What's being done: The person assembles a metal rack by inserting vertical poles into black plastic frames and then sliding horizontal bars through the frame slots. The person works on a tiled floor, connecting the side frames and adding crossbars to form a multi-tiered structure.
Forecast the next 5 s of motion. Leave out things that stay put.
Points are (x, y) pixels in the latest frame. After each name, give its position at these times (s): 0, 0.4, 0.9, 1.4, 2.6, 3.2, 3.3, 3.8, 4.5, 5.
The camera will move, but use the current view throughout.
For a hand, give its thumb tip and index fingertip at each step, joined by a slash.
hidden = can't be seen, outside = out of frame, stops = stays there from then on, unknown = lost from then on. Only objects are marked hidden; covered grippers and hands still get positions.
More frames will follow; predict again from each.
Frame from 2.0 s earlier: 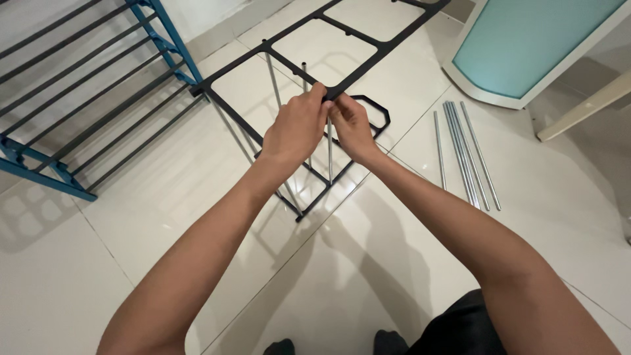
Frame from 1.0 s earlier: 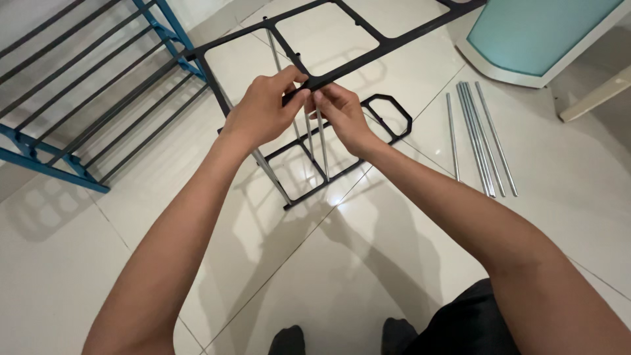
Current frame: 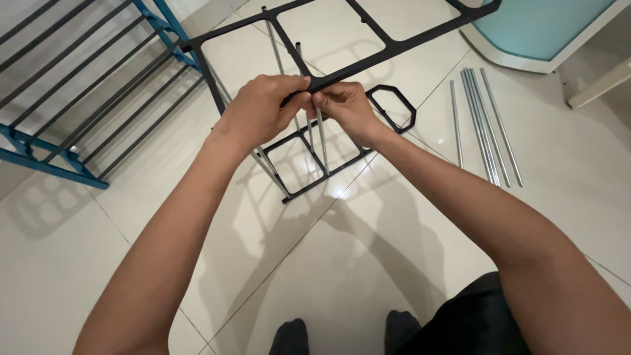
black-framed rack with metal bars: (308, 97) (304, 102) (329, 120) (332, 120) (335, 125) (334, 121) (334, 121) (340, 124) (337, 120) (333, 120)
left hand: (307, 96)/(308, 85) (300, 110)/(299, 98) (286, 72)/(279, 90) (289, 69)/(292, 67) (292, 71)/(291, 71) (287, 67)/(289, 68) (287, 69)/(289, 69) (293, 71)/(297, 71) (284, 67)/(286, 64) (284, 67)/(288, 64)
right hand: (316, 95)/(306, 98) (322, 96)/(311, 94) (303, 80)/(300, 64) (301, 79)/(301, 78) (294, 80)/(293, 84) stops

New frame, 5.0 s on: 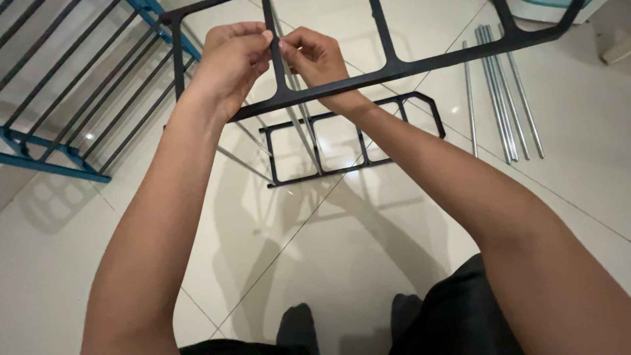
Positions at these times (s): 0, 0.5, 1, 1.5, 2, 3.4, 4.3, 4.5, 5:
black-framed rack with metal bars: (325, 93) (328, 92) (326, 94) (328, 125) (329, 118) stops
left hand: (268, 36)/(273, 33) (266, 37)/(253, 20) (264, 44)/(246, 15) (254, 19)/(248, 5) (247, 4)/outside (235, 4)/outside outside/(247, 9) outside outside/(261, 13)
right hand: (281, 47)/(278, 53) (277, 49)/(275, 53) (286, 51)/(276, 52) (291, 37)/(287, 11) (267, 22)/(269, 6) (267, 19)/(263, 5) (270, 20)/(265, 13) (276, 18)/(272, 10) (282, 16)/(278, 14)

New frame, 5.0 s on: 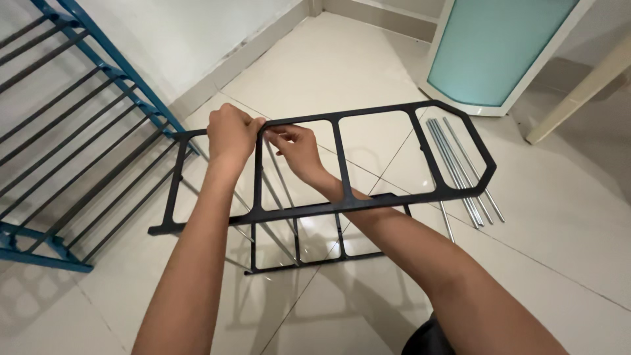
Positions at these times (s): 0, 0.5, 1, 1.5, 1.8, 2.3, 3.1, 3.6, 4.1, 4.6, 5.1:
black-framed rack with metal bars: (311, 209) (303, 210) (301, 206) (300, 205) (295, 189) (294, 168) (288, 172) (281, 168) (284, 169) (294, 177) (290, 183)
left hand: (261, 120)/(251, 133) (263, 119)/(253, 119) (265, 118)/(256, 122) (263, 116)/(243, 110) (320, 183)/(307, 176) (288, 152)/(270, 158) (196, 181)/(195, 186) (204, 201)/(195, 201) (220, 219)/(207, 204) (219, 219)/(221, 216) (219, 219)/(218, 218)
right hand: (267, 134)/(264, 132) (277, 144)/(273, 135) (323, 167)/(318, 157) (337, 185)/(327, 175) (348, 223)/(342, 213) (331, 231)/(341, 232) (344, 225)/(351, 211) (370, 185)/(384, 159) (361, 183)/(368, 178) (383, 163)/(379, 163) (372, 164)/(369, 160)

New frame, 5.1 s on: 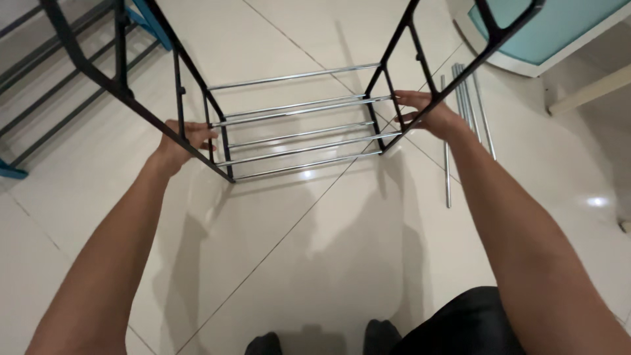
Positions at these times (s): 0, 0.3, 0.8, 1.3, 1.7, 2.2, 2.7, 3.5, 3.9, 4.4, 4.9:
black-framed rack with metal bars: (301, 104) (309, 111) (307, 119) (302, 111) stops
silver metal rod: (446, 143) (446, 143) (446, 143) (446, 143) (438, 144) (537, 46) (374, 30) (308, 122) (308, 121) (308, 131) (308, 129)
left hand: (213, 130)/(210, 128) (203, 112)/(202, 113) (209, 122)/(211, 114) (184, 191)/(184, 190) (192, 187)/(196, 186) (171, 125)/(174, 121) (79, 64)/(109, 69) (204, 153)/(188, 136) (196, 139)/(187, 121) (187, 133)/(185, 124) (183, 133)/(185, 125)
right hand: (404, 100)/(398, 94) (405, 93)/(403, 80) (399, 96)/(395, 75) (440, 148)/(453, 148) (430, 180)/(435, 183) (506, 54)/(514, 41) (411, 60)/(407, 55) (371, 116)/(380, 114) stops

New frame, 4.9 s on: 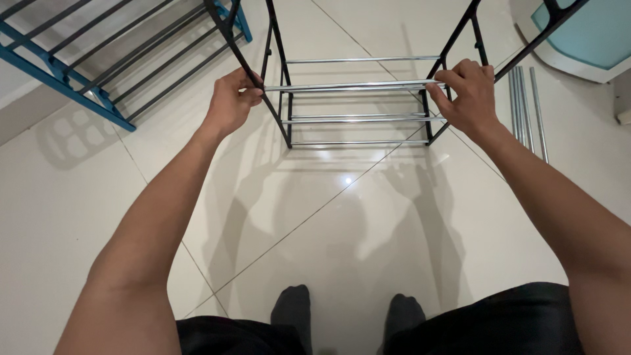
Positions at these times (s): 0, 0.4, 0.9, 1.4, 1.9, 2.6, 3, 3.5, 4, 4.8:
silver metal rod: (373, 85) (374, 101) (371, 83) (371, 85) (368, 86) (364, 89) (370, 83) (372, 83) (370, 85) (361, 86)
left hand: (258, 91)/(260, 84) (255, 91)/(258, 83) (252, 89)/(256, 81) (254, 89)/(257, 82) (250, 88)/(254, 84) (251, 90)/(251, 83) (306, 99)/(302, 99) (393, 95)/(406, 78) (387, 89)/(402, 84) (374, 94)/(399, 83)
right hand: (428, 87)/(438, 86) (419, 99)/(429, 94) (427, 88)/(437, 86) (425, 89)/(435, 87) (422, 88)/(432, 86) (418, 87)/(425, 85) (429, 87)/(434, 76) (485, 89)/(497, 80) (500, 78)/(492, 79) (485, 81)/(480, 85)

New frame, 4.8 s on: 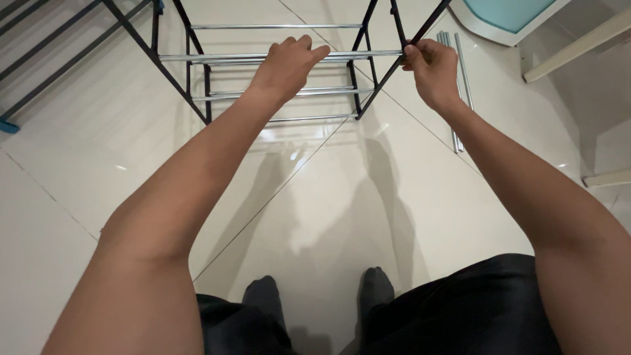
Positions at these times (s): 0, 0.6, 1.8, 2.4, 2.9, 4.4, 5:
black-framed rack with metal bars: (279, 53) (280, 55) (291, 60) (291, 60) (291, 60) (284, 62) (289, 79)
silver metal rod: (281, 56) (277, 57) (295, 68) stops
silver metal rod: hidden hidden (450, 90) (455, 83) (470, 28) (307, 28) (308, 27)
left hand: (296, 65)/(322, 51) (295, 64)/(324, 50) (292, 106)/(299, 103) (267, 114)/(275, 98) (291, 61)/(278, 70) (183, 49)/(176, 26) (166, 56)/(172, 43)
right hand: (408, 46)/(404, 51) (407, 52)/(401, 55) (468, 126)/(476, 123) (449, 122)/(454, 130) (440, 80)/(445, 75) (377, 40)/(358, 32) (380, 33)/(359, 27)

